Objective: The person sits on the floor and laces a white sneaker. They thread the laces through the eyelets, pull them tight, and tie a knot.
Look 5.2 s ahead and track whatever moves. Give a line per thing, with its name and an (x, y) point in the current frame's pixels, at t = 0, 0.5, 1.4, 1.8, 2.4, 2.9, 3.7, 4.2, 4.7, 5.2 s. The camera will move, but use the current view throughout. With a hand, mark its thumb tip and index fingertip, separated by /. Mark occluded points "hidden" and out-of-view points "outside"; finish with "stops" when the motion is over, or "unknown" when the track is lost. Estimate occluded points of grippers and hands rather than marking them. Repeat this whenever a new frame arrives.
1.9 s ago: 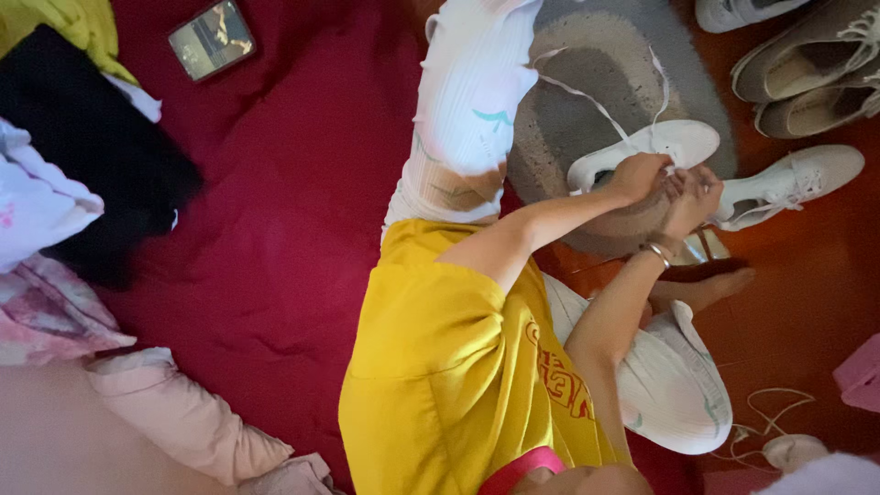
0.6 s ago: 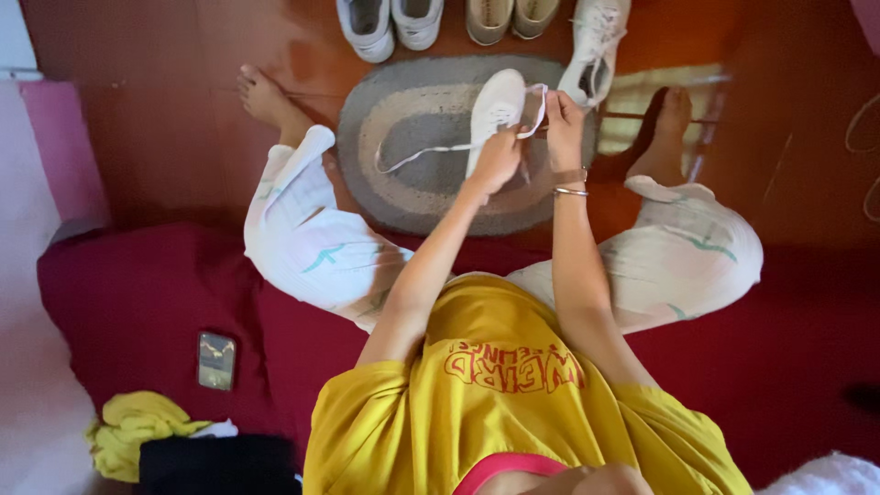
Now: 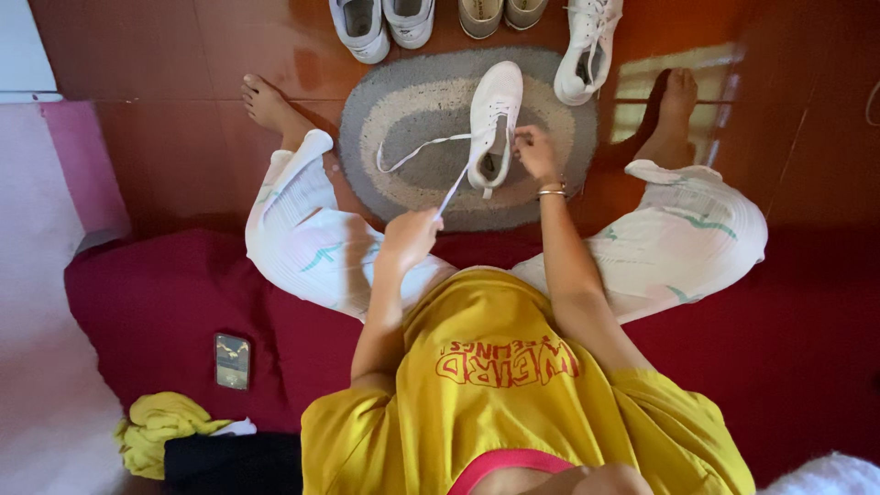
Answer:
white sneaker: (495, 124) (492, 121) (485, 113) (484, 115) (489, 109) (486, 112) (486, 117) (487, 119) (470, 124) (472, 122)
white shoelace: (472, 162) (490, 149) (484, 118) (478, 123) (478, 139) (470, 172) (491, 123) (492, 124) (485, 132) (480, 125)
left hand: (434, 225)/(437, 226) (478, 218)/(473, 222) (485, 119)/(480, 114) (475, 111)/(473, 117) (481, 155)/(479, 156) (478, 200)/(479, 194) (479, 124)/(483, 115) (487, 114)/(487, 111) (478, 120)/(479, 111) (472, 112)/(472, 92)
right hand: (517, 139)/(515, 134) (508, 122)/(500, 136) (488, 153)/(494, 153) (497, 144)/(500, 142) (491, 139)/(490, 130) (484, 137)/(488, 136) (499, 149)/(501, 144) (496, 145)/(500, 143) (493, 150)/(499, 144) (482, 133)/(482, 122)

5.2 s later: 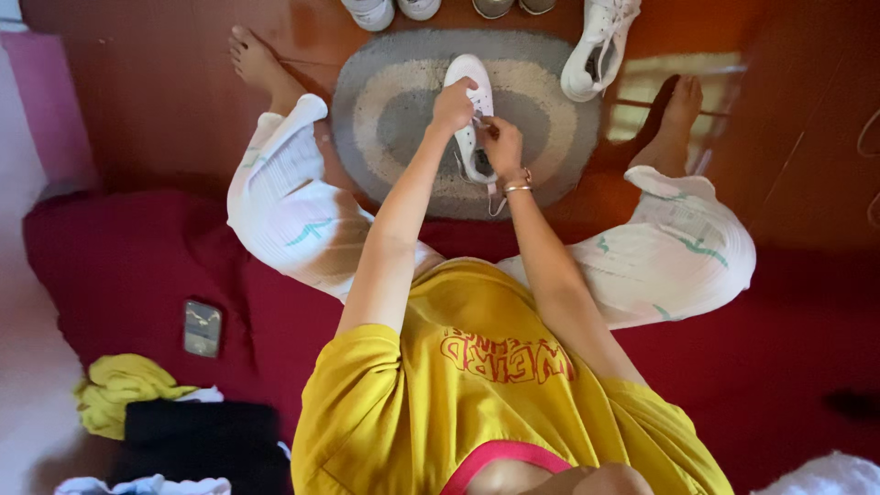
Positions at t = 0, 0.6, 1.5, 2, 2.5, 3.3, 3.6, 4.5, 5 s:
white shoelace: (480, 121) (484, 108) (504, 96) (497, 80) (510, 59) (552, 107) (545, 121) (516, 105) (516, 105)
left hand: (473, 107)/(475, 85) (468, 117)/(477, 105) (499, 86)/(503, 87) (479, 112)/(483, 107) (506, 79)/(502, 77) (480, 142)/(474, 129) (484, 146)/(472, 130) (474, 150)/(459, 116) (475, 118)/(469, 108)
right hand: (482, 130)/(483, 118) (489, 106)/(490, 111) (499, 110)/(496, 107) (506, 78)/(505, 83) (504, 93)/(497, 87) (698, 71)/(676, 68) (659, 91)/(650, 88) (498, 127)/(501, 114) (495, 133)/(500, 120)

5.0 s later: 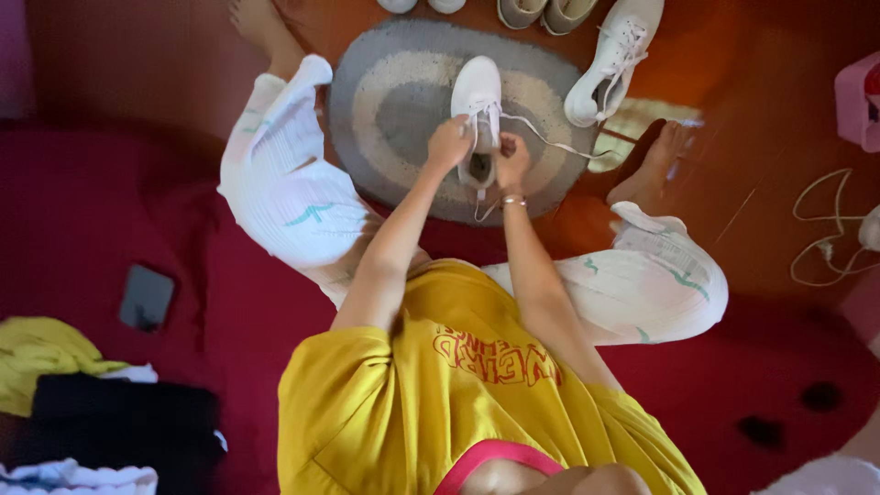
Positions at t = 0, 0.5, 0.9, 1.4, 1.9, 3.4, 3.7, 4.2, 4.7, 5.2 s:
white sneaker: (477, 120) (483, 118) (482, 119) (486, 119) (487, 121) (496, 120) (497, 125) stops
white shoelace: (516, 120) (508, 120) (507, 119) (509, 118) (509, 117) (503, 117) (506, 119) (514, 109) (488, 115) (506, 125)
left hand: (474, 127)/(469, 117) (477, 117)/(474, 114) (474, 114)/(471, 110) (480, 113)/(476, 110) (482, 103)/(479, 98) (484, 123)/(486, 112) (486, 110)/(484, 113) (479, 80)/(475, 88) (458, 116)/(454, 112) (483, 108)/(489, 93)
right hand: (491, 145)/(498, 134) (465, 162)/(479, 156) (467, 163)/(475, 162) (464, 162)/(473, 164) (462, 162)/(476, 163) (513, 109)/(502, 112) (512, 117)/(502, 116) (493, 132)/(498, 118) (504, 124)/(507, 125) (487, 186)/(481, 176)

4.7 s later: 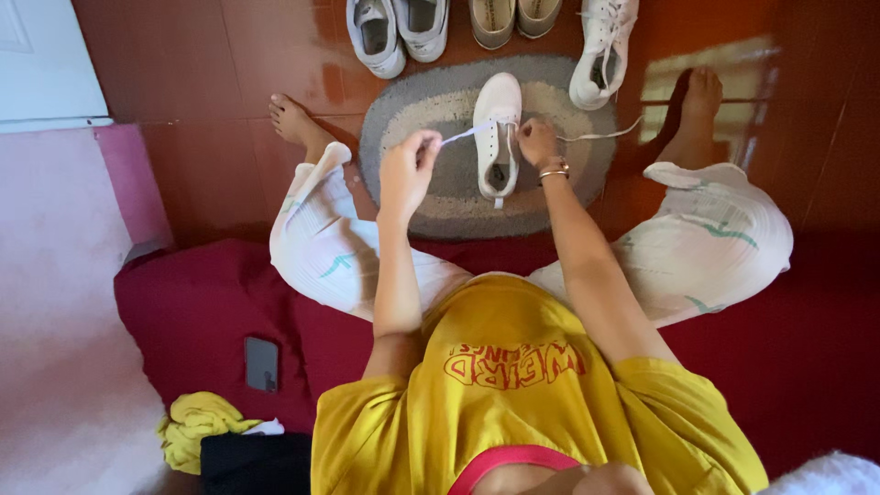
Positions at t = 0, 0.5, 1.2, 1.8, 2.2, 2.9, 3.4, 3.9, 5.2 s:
white shoelace: (481, 128) (483, 132) (485, 204) (436, 206) (429, 128) (478, 121) (482, 112) (507, 106) (511, 115)
left hand: (439, 142)/(436, 139) (431, 134)/(432, 119) (495, 231)/(497, 218) (406, 200)/(398, 193) (345, 120)/(324, 102) (504, 157)/(496, 127) (511, 161)/(506, 129) (517, 166)/(514, 132) (523, 160)/(518, 131)
right hand: (515, 127)/(519, 126) (505, 192)/(498, 185) (451, 240)/(440, 231) (454, 250)/(449, 240) (527, 133)/(525, 121) (508, 122)/(509, 117) (510, 104)/(511, 101) (536, 83)/(532, 75) (566, 128)/(586, 127)

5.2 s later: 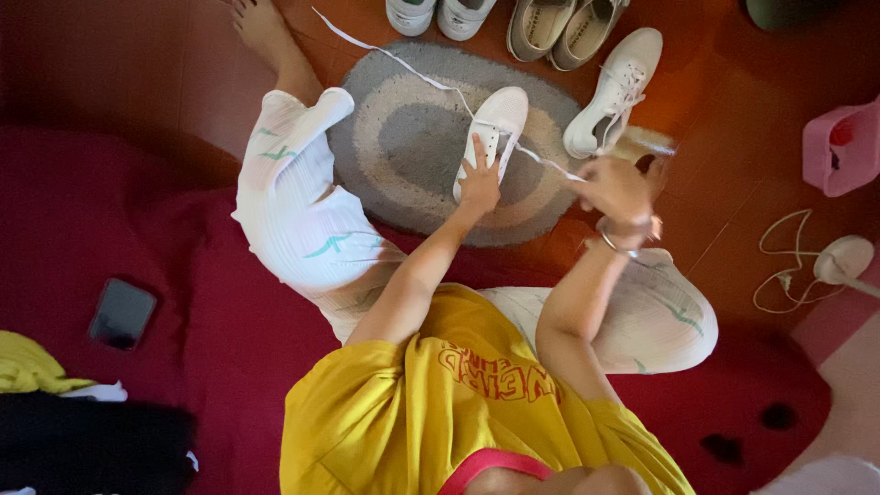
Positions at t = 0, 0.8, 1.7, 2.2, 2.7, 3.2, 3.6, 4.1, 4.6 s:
white shoelace: (523, 150) (464, 130) (520, 180) (477, 198) (492, 177) (495, 167) (495, 157) (491, 163) (493, 155)
left hand: (494, 184)/(499, 157) (433, 129)/(451, 126) (468, 163)/(478, 158) (476, 204)/(471, 203) (489, 222)/(490, 219) (482, 240)/(492, 212) (480, 198)/(484, 161) (475, 165)/(475, 132) (469, 171)/(490, 135)
right hand: (568, 184)/(581, 189) (505, 112)/(502, 92) (532, 242)/(514, 241) (435, 304)/(424, 294) (512, 164)/(516, 154) (509, 141)/(512, 140) (510, 133)/(512, 125) (506, 126)/(511, 123) (508, 112)/(510, 108)

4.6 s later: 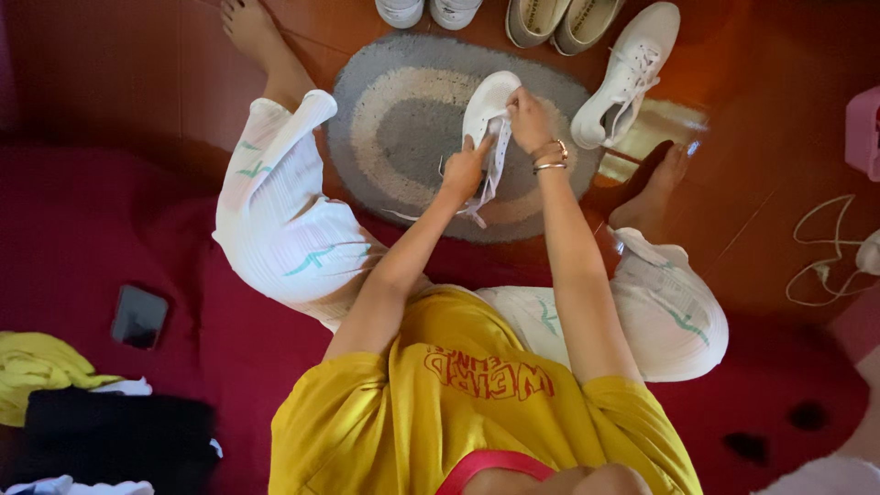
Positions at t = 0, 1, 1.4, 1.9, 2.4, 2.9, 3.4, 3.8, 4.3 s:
white shoelace: (496, 151) (499, 145) (497, 148) (496, 148) (496, 150) (495, 148) (504, 132) (510, 130) (523, 121)
right hand: (510, 107)/(512, 102) (512, 112)/(517, 120) (511, 119)/(513, 119) (507, 119)/(514, 117) (509, 121)/(511, 121) (509, 123)/(512, 126) (516, 120)/(518, 122) (535, 102)/(539, 98) (540, 97)/(540, 82)

